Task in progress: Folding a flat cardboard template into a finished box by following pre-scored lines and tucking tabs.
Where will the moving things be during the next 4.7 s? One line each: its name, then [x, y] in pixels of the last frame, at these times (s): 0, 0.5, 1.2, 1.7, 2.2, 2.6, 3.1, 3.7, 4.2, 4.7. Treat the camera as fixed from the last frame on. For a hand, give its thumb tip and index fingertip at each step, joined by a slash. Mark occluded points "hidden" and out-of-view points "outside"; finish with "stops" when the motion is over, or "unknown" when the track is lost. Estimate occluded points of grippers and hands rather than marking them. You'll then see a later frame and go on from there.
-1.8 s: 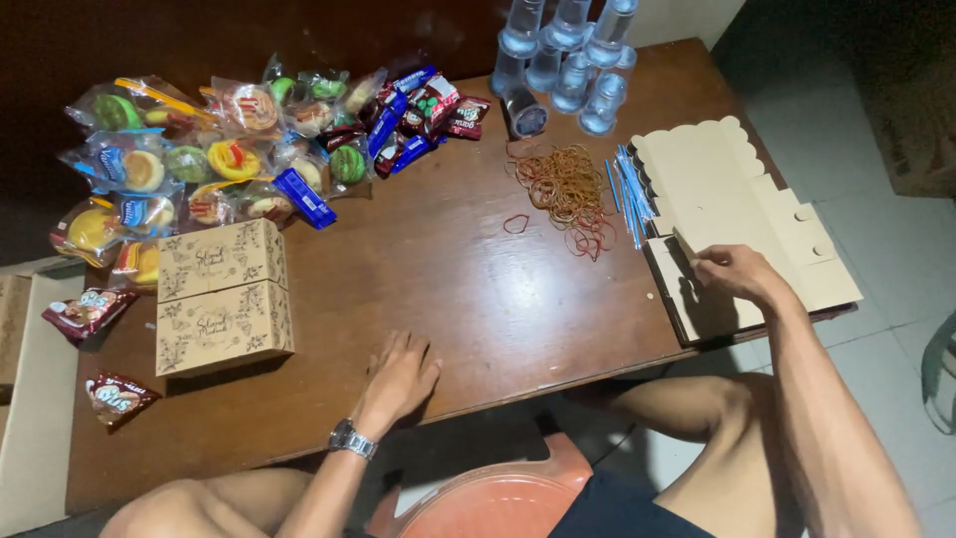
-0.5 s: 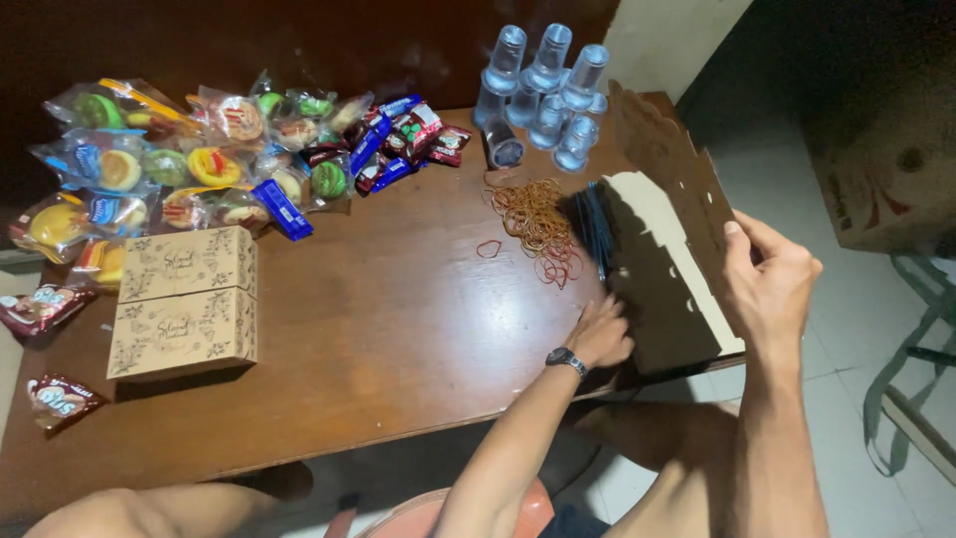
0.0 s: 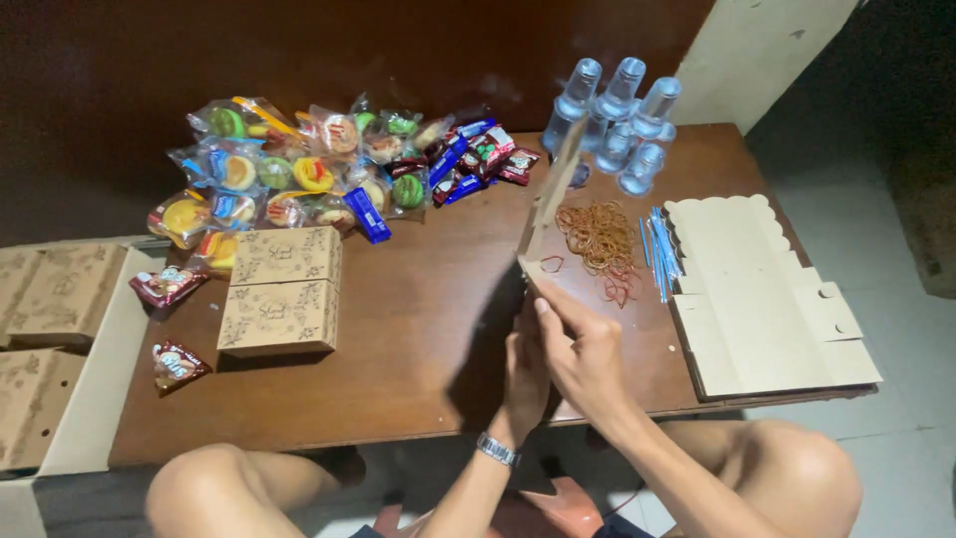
flat kraft cardboard box template: [548, 217] [476, 316] [478, 315] [482, 311] [479, 302] stops
left hand: [514, 321]/[538, 291] [376, 340]/[429, 337] [447, 396]/[420, 345] [440, 406]/[448, 374] [419, 366]/[422, 354] [417, 360]/[398, 329] [444, 374]/[459, 352] [471, 387]/[472, 355] stops
right hand: [539, 298]/[526, 274] [420, 430]/[429, 370] [495, 411]/[483, 372] [534, 394]/[515, 374] [557, 361]/[557, 340] [556, 351]/[571, 322] [550, 356]/[528, 344] [502, 382]/[499, 352] [497, 392]/[497, 363] [539, 381]/[535, 361]

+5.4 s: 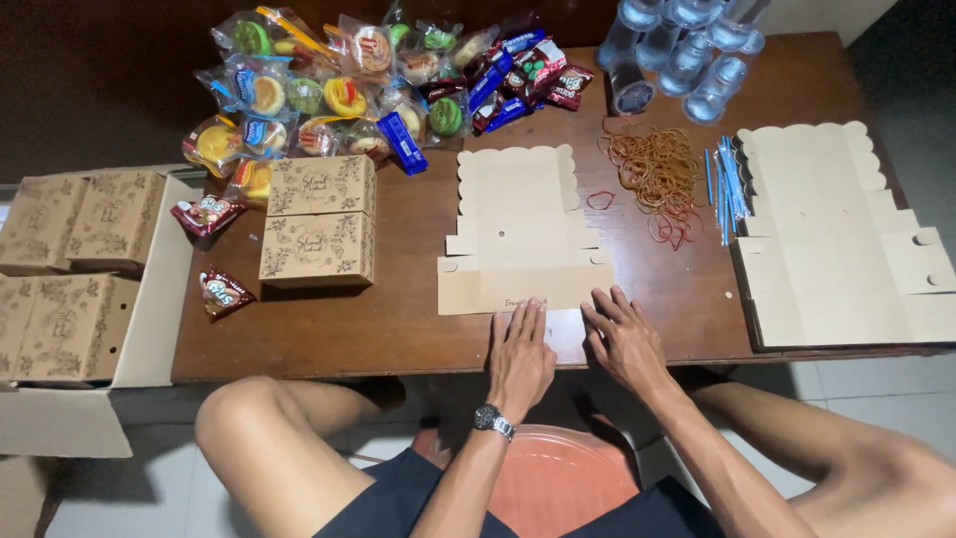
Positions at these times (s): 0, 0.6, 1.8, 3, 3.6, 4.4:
flat kraft cardboard box template: [523, 239] [521, 238] [518, 244] [522, 260] [527, 261] [530, 260]
left hand: [547, 347]/[545, 309] [477, 335]/[479, 318] [471, 313]/[481, 295] [453, 287]/[439, 251] [523, 320]/[528, 287] [524, 304]/[508, 274]
right hand: [589, 330]/[579, 307] [579, 323]/[579, 307] [583, 304]/[576, 298] [577, 286]/[569, 267] [571, 292]/[567, 269] [533, 307]/[572, 267]

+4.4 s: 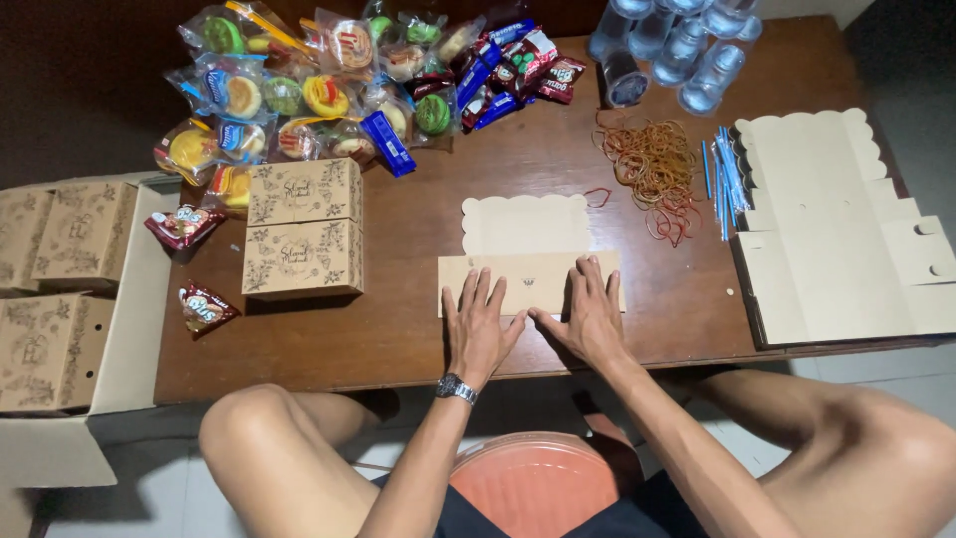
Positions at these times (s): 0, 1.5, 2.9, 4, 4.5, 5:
left hand: [523, 313]/[505, 282] [502, 319]/[474, 289] [487, 259]/[521, 217] [487, 261]/[506, 235] [492, 266]/[505, 243] [504, 274]/[510, 231]
right hand: [533, 315]/[571, 272] [593, 310]/[601, 276] [572, 258]/[521, 202] [574, 264]/[536, 226] [561, 256]/[529, 220] [585, 294]/[564, 224]

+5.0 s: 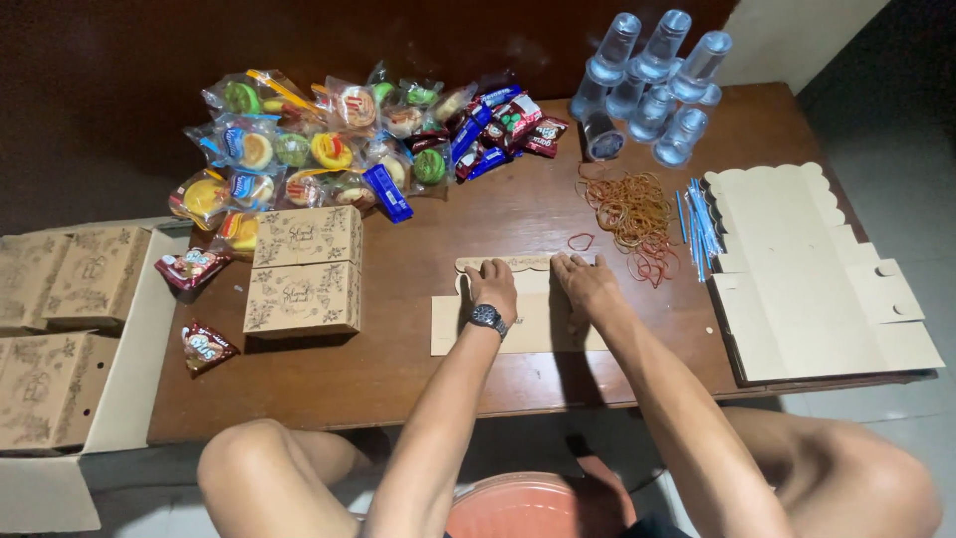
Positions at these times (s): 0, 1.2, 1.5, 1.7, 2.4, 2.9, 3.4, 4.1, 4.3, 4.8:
flat kraft cardboard box template: [521, 305] [516, 306] [512, 306] [509, 306] [517, 285] [527, 320] stops
left hand: [498, 309]/[503, 269] [479, 299]/[468, 266] [498, 314]/[471, 269] [502, 314]/[470, 268] [491, 336]/[500, 324] [511, 392]/[516, 374] [514, 402]/[516, 380] [511, 308]/[499, 278] [511, 309]/[499, 277] [503, 315]/[497, 279]
right hand: [576, 329]/[554, 262] [545, 279]/[547, 269] [522, 263]/[520, 260] [521, 275]/[520, 250] [537, 242]/[531, 238] [536, 261]/[538, 263] [548, 333]/[541, 329] [543, 335]/[535, 325] [528, 321]/[526, 312] [491, 312]/[499, 277]

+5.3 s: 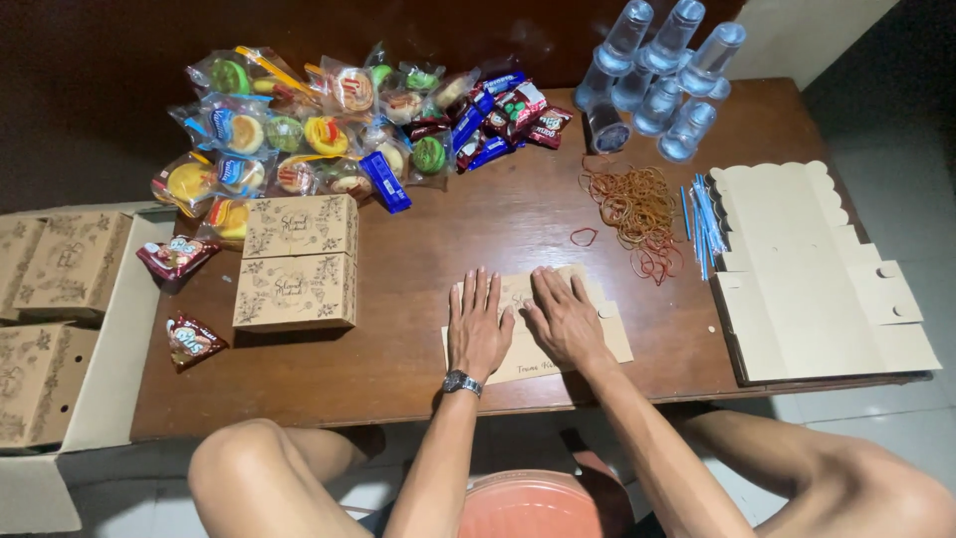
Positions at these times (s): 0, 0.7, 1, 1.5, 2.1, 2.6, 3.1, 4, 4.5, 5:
left hand: [510, 311]/[498, 275] [587, 301]/[573, 272] [565, 302]/[550, 275] [478, 309]/[463, 277] [483, 316]/[464, 286] [533, 362]/[532, 329] [542, 386]/[533, 366] [537, 401]/[520, 370] [525, 309]/[514, 279] [511, 299]/[494, 267]
right hand: [523, 305]/[532, 271] [561, 311]/[567, 271] [559, 307]/[568, 272] [549, 304]/[568, 273] [525, 334]/[522, 295] [539, 269]/[540, 269] [552, 246]/[534, 229] [537, 367]/[525, 338] [531, 370]/[526, 347] [526, 369]/[524, 335]

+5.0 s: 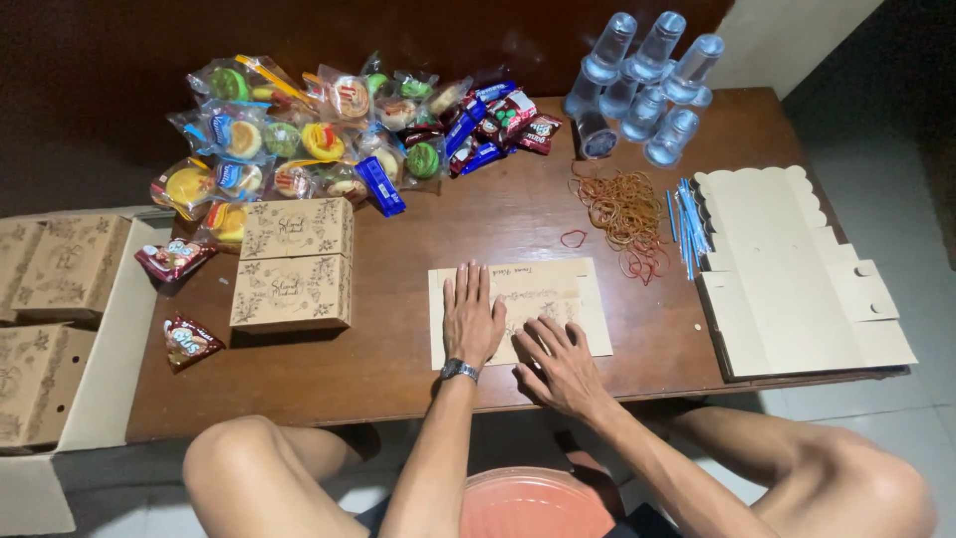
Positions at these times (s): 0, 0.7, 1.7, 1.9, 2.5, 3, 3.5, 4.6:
flat kraft cardboard box template: [518, 312] [518, 312] [517, 312] [518, 312] [517, 314] [514, 319] [517, 318] [509, 288]
left hand: [502, 299]/[486, 268] [495, 306]/[484, 272] [502, 300]/[484, 266] [501, 300]/[485, 267] [541, 294]/[530, 268] [444, 334]/[438, 302] [450, 351]/[441, 308] [538, 384]/[547, 357]
right hand: [516, 366]/[515, 333] [471, 302]/[484, 270] [526, 293]/[543, 262] [534, 294]/[556, 262] [538, 301]/[554, 264] [529, 302]/[551, 268] [541, 354]/[515, 309] [607, 336]/[601, 335]

